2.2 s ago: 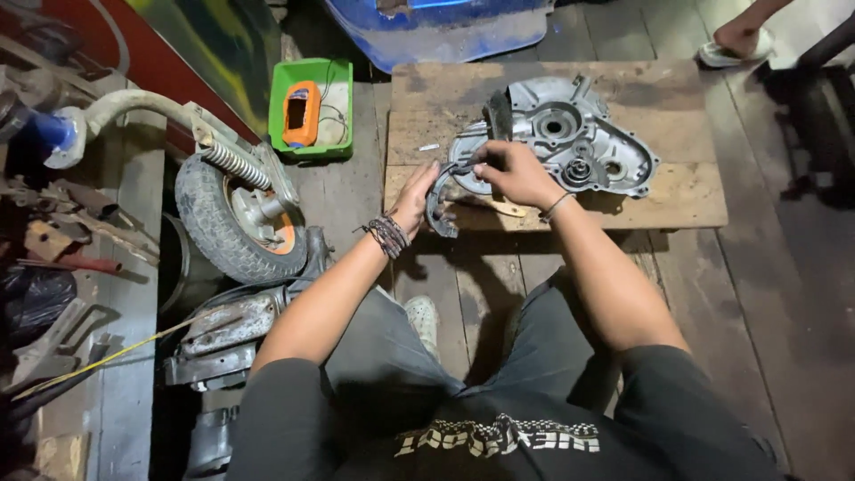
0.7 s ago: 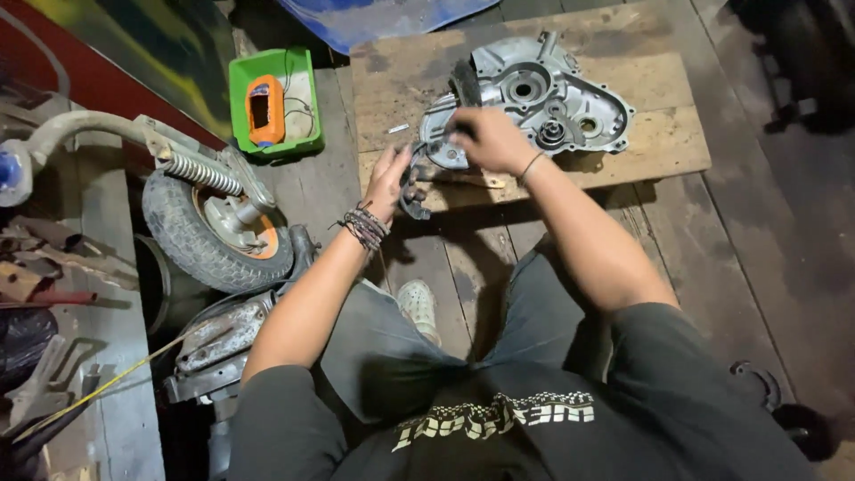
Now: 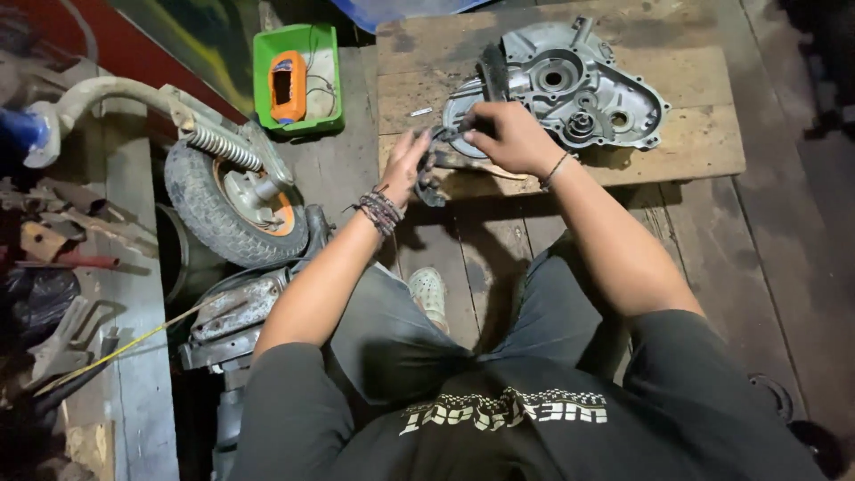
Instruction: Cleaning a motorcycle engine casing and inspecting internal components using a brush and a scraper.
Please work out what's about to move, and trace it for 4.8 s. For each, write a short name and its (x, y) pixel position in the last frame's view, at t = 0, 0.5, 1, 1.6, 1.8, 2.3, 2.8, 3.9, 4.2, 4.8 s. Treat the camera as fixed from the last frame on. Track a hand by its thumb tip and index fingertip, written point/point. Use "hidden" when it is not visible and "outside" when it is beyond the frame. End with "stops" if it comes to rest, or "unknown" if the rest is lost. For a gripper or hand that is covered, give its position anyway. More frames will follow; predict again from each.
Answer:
curved metal brake shoe: (423, 170) (426, 180) (427, 174) (431, 194) (442, 185) (466, 195) (426, 164) (418, 95) (414, 97) (421, 95)
left hand: (424, 131)/(429, 132) (441, 139)/(430, 132) (438, 129)/(442, 128) (449, 146)/(455, 144) (461, 147)/(457, 135) (487, 146)/(493, 139) (441, 112)/(455, 111) (427, 97)/(418, 99) (423, 97)/(411, 104) (427, 98)/(431, 96)
right hand: (474, 130)/(471, 121) (480, 127)/(485, 119) (500, 114)/(502, 103) (493, 131)/(495, 120) (504, 151)/(511, 141) (523, 160)/(531, 148) (475, 123)/(477, 111) (486, 152)/(486, 141) (486, 159)/(483, 150) (480, 143)/(481, 134)

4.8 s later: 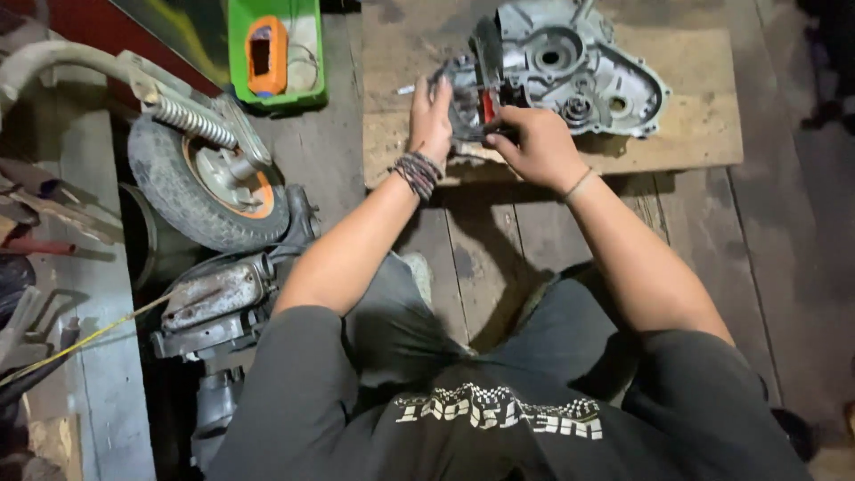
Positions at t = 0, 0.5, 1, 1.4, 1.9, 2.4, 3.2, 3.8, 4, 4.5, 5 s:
curved metal brake shoe: (442, 83) (461, 131) (447, 162) (432, 156) (418, 155) (425, 161) (440, 163) stops
red-handled scraper: (488, 77) (488, 77) (488, 77) (488, 77) (488, 77) (498, 74) (539, 51) (709, 75) (727, 89) (684, 100) (648, 132)
left hand: (444, 84)/(447, 81) (460, 99)/(447, 90) (453, 137)/(447, 130) (429, 128)/(425, 125) (415, 127)/(409, 121) (436, 136)/(420, 127) (458, 135)/(435, 110) (540, 99)/(536, 72) (544, 104)/(544, 92) (470, 91)/(463, 81) (415, 127)/(410, 125)
right hand: (502, 135)/(503, 125) (537, 103)/(542, 96) (526, 132)/(530, 119) (519, 133)/(515, 121) (515, 142)/(517, 127) (495, 121)/(520, 102) (509, 107)/(511, 98) (693, 83)/(686, 89) (703, 85)/(709, 85) (675, 107)/(696, 106) (662, 122)/(669, 110)

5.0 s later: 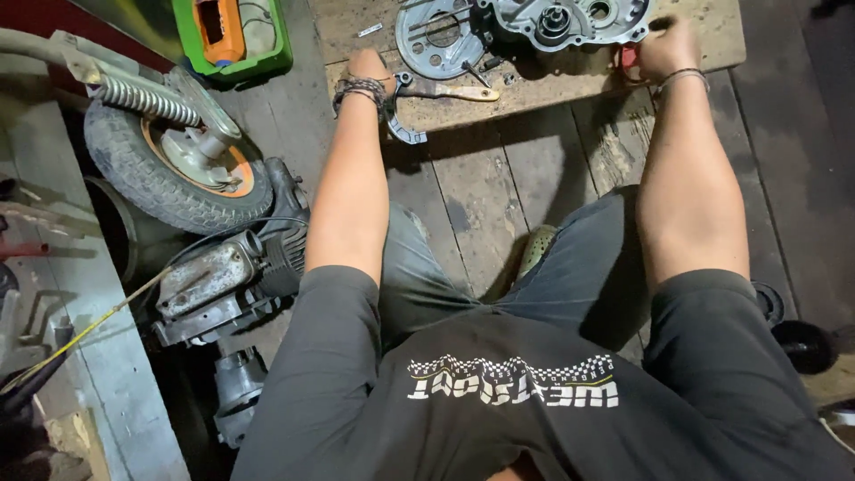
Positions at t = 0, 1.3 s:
red-handled scraper: (629, 56) (623, 85)
left hand: (381, 78)/(376, 76) (431, 73)/(410, 59)
right hand: (644, 43)/(652, 29) (542, 49)/(548, 13)

